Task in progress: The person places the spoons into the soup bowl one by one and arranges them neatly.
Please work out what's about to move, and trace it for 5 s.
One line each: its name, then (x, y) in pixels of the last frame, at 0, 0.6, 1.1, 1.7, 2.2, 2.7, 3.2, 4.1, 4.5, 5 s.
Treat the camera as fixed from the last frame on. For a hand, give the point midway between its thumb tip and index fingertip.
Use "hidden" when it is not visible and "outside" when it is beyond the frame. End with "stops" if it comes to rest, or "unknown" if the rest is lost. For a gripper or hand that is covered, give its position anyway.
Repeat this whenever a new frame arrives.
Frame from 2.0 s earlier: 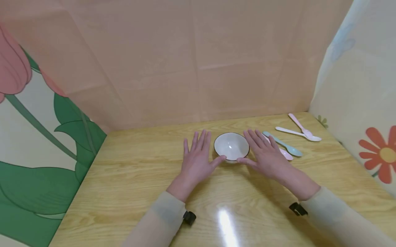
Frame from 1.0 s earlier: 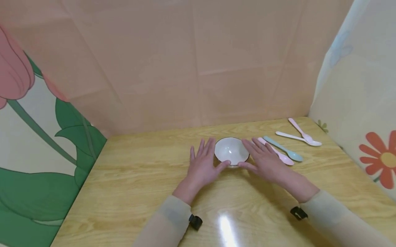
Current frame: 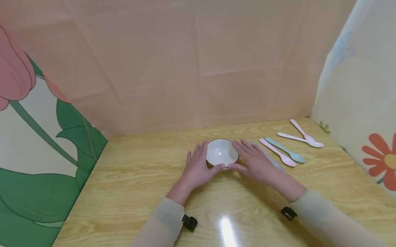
light blue plastic spoon: (271, 160) (271, 160) (271, 160) (271, 160) (271, 160) (261, 157) (263, 156) (259, 153) (253, 147) (240, 139)
right hand: (238, 154) (244, 147) (256, 142) (267, 145) (270, 147) (270, 150) (270, 150) (263, 144) (257, 136) (246, 127)

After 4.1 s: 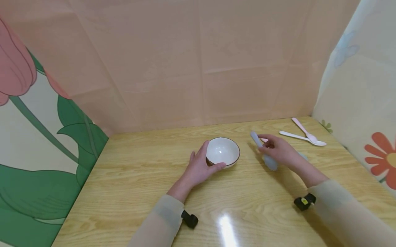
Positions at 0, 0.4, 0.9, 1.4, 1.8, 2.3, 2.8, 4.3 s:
light blue plastic spoon: (263, 150) (256, 144) (243, 136) (230, 135) (223, 139) (220, 143) (218, 145) (216, 146)
right hand: (265, 142) (259, 134) (248, 126) (234, 125) (228, 129) (224, 133) (222, 136) (231, 135)

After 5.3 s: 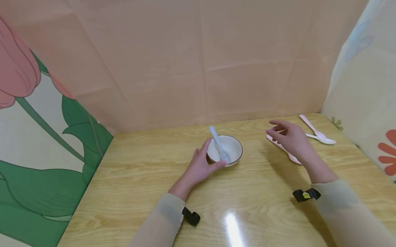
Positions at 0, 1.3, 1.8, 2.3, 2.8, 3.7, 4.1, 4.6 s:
pink plastic spoon: (286, 151) (286, 151) (286, 150) (283, 151) (283, 151) (282, 148) (279, 143) (268, 135)
right hand: (275, 126) (289, 137) (290, 139) (288, 142) (287, 144) (285, 142) (281, 136) (271, 127)

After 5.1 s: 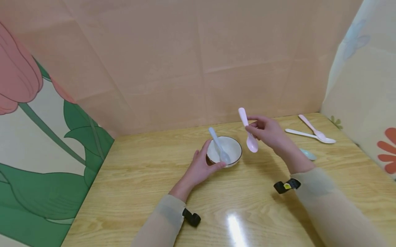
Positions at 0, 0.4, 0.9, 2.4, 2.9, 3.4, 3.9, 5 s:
pink plastic spoon: (248, 130) (237, 131) (229, 135) (223, 144) stops
right hand: (253, 123) (243, 124) (234, 128) (228, 134) (228, 134) (228, 136) (230, 134) (248, 130)

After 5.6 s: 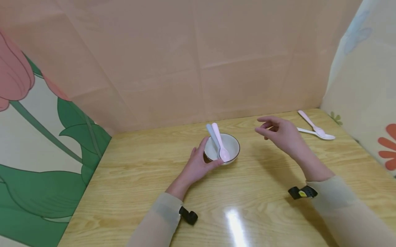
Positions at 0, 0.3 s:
right hand: (264, 125) (272, 124)

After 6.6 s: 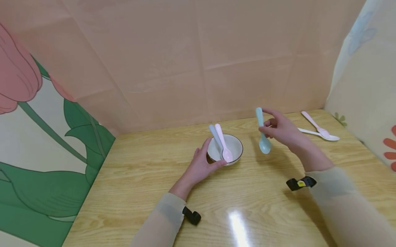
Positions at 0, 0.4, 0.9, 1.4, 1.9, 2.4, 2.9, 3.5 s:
mint green plastic spoon: (262, 130) (251, 128) (240, 129) (232, 134) (229, 138) (229, 140) stops
right hand: (267, 118) (258, 114) (247, 115) (239, 121) (236, 125) (235, 126) (235, 127) (234, 130)

